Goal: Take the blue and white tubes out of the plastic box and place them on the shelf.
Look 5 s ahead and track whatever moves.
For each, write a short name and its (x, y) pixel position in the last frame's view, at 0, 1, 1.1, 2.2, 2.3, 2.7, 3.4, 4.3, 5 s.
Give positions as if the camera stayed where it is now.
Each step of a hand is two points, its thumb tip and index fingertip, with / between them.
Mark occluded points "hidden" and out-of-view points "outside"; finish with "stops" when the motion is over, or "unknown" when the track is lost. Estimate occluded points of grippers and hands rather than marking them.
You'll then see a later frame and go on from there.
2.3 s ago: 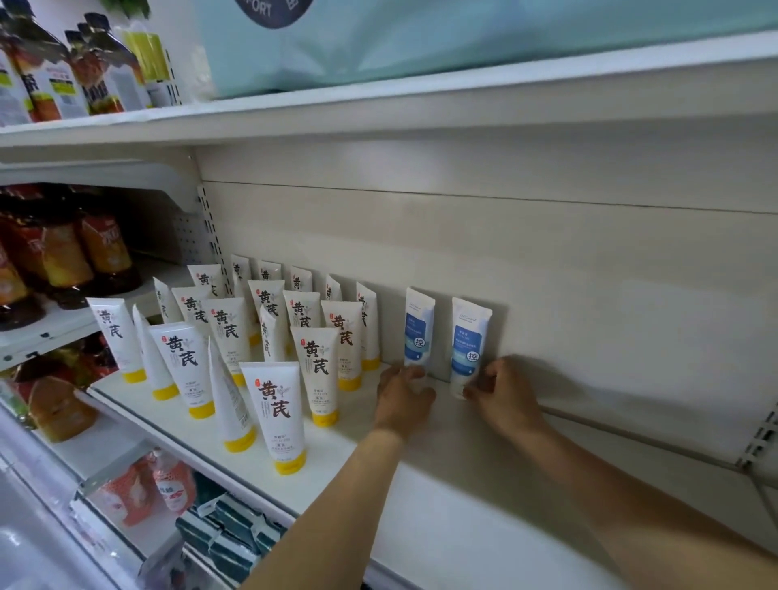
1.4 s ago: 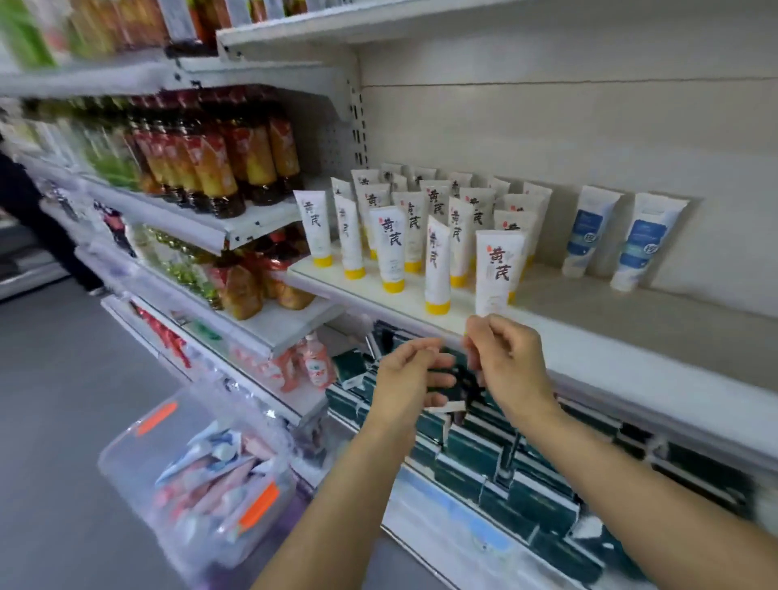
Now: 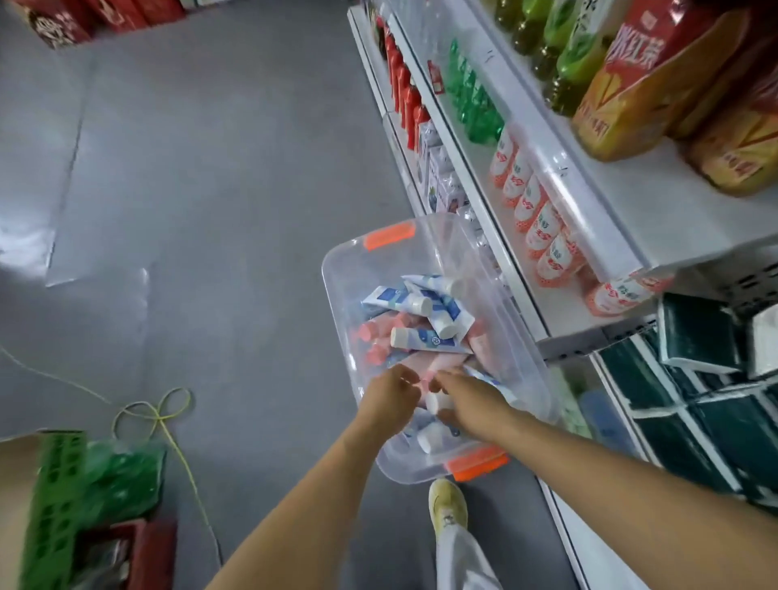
left hand: (413, 390)/(420, 382) (396, 402)/(400, 382) (386, 397)/(383, 372) unknown
right hand: (438, 408)/(430, 385) (480, 387)/(477, 356) (491, 377)/(504, 353) unknown

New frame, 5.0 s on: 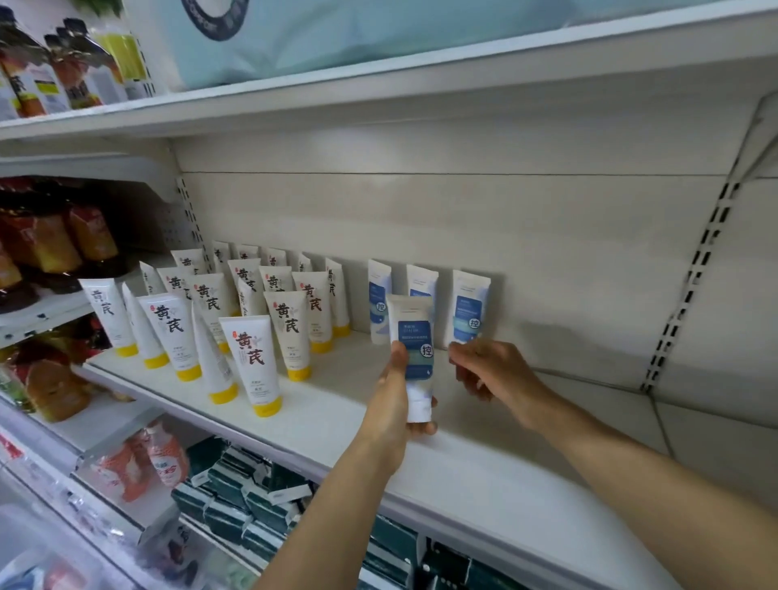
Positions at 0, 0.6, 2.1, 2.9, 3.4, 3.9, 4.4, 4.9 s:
blue and white tube: (415, 353) (531, 324) (520, 327) stops
left hand: (399, 343)/(428, 360) (517, 360)/(523, 358) (304, 401)/(320, 401) outside outside outside outside outside
right hand: (449, 351)/(456, 369) (521, 350)/(534, 352) (343, 385)/(341, 378) outside outside outside outside outside

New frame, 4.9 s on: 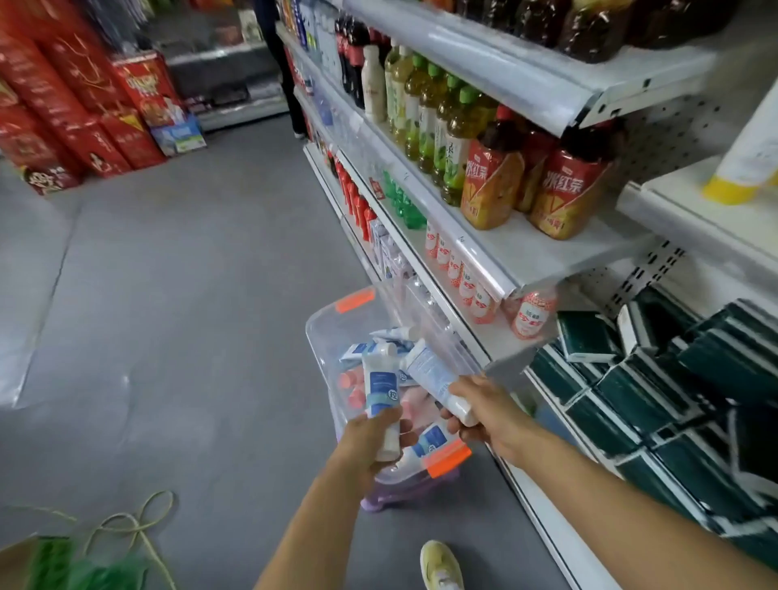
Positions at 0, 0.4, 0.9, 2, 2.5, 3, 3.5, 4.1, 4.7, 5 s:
blue and white tube: (435, 378) (511, 449) outside hidden hidden hidden hidden hidden hidden hidden
blue and white tube: (382, 395) (409, 432) outside hidden hidden hidden hidden hidden hidden hidden
left hand: (402, 414)/(403, 420) (488, 425)/(474, 413) outside unknown
right hand: (451, 390)/(442, 390) (520, 501)/(526, 455) outside unknown

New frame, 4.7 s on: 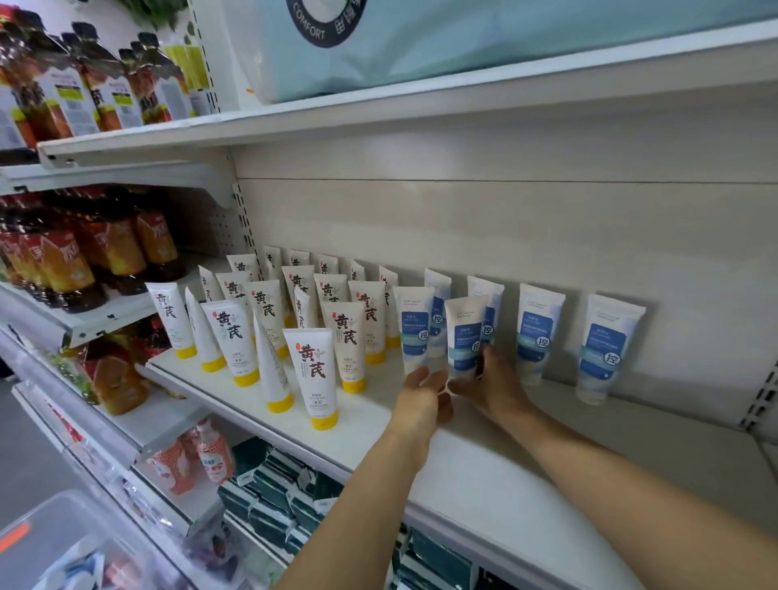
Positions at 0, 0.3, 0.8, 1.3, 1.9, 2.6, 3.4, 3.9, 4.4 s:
blue and white tube: hidden hidden hidden hidden outside (36, 567) (44, 566) outside outside
blue and white tube: hidden hidden hidden hidden outside outside (15, 582) outside outside
left hand: (442, 372)/(434, 370) (427, 382)/(426, 376) (278, 436)/(299, 437) outside outside outside (43, 572)/outside outside outside
right hand: (445, 388)/(462, 355) (465, 391)/(484, 377) (325, 433)/(324, 430) (101, 568)/(90, 567) (5, 581)/(4, 576) (58, 575)/(73, 562) outside/(71, 587) outside outside

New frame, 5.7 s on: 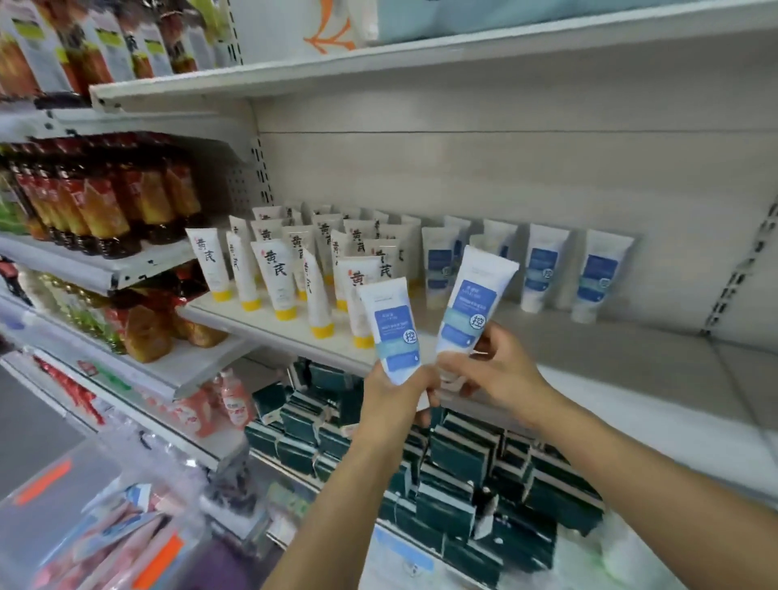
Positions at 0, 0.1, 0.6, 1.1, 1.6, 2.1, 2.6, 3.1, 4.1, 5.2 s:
blue and white tube: (470, 310) (499, 302) (562, 279) (535, 281) stops
blue and white tube: (396, 337) (427, 324) (476, 298) (477, 286) (490, 288) (580, 288) (616, 290) (611, 284) (597, 291) hidden
left hand: (433, 373)/(425, 371) (463, 358)/(454, 356) (501, 316)/(494, 316) (501, 307)/(492, 305) (499, 298)/(499, 303) (572, 286)/(567, 285) (595, 313)/(600, 310) (590, 309)/(590, 307) (397, 338)/(405, 338) (3, 479)/(15, 475)
right hand: (437, 358)/(447, 332) (465, 348)/(477, 327) (530, 316)/(544, 300) (513, 318)/(529, 295) (539, 313)/(563, 306) (550, 339)/(546, 324) (577, 337)/(582, 316) (566, 322)/(579, 303) (426, 347)/(441, 347) (101, 466)/(110, 457)

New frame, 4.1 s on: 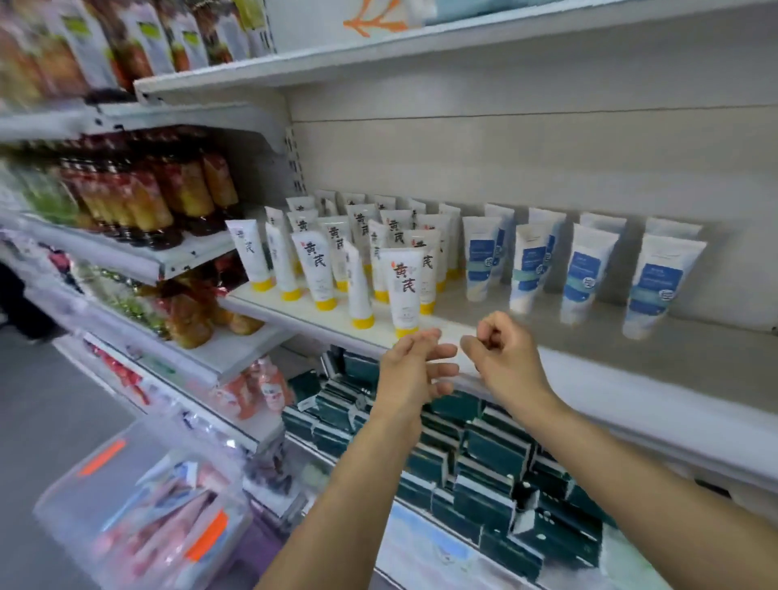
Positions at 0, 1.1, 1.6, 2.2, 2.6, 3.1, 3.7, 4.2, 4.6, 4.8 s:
blue and white tube: hidden hidden (97, 444) (129, 470) (126, 470) (114, 450) (70, 464) (97, 442) (189, 406) (261, 380)
blue and white tube: hidden hidden (120, 480) (169, 500) (179, 512) (115, 500) (19, 504) (45, 459) (145, 398) (210, 371)
left hand: (436, 333)/(444, 333) (61, 462)/(71, 459) (64, 473)/(72, 469) (145, 494)/(144, 489) (157, 523)/(151, 513) (127, 505)/(124, 507) (72, 466)/(75, 477) (114, 455)/(112, 446) (193, 408)/(194, 400) (254, 373)/(256, 372)
right hand: (466, 343)/(482, 344) (147, 453)/(155, 444) (137, 460)/(137, 455) (152, 470)/(146, 465) (151, 465)/(135, 460) (129, 458)/(135, 442) (97, 477)/(78, 460) (125, 470)/(135, 455) (194, 449)/(197, 426) (260, 421)/(263, 397)

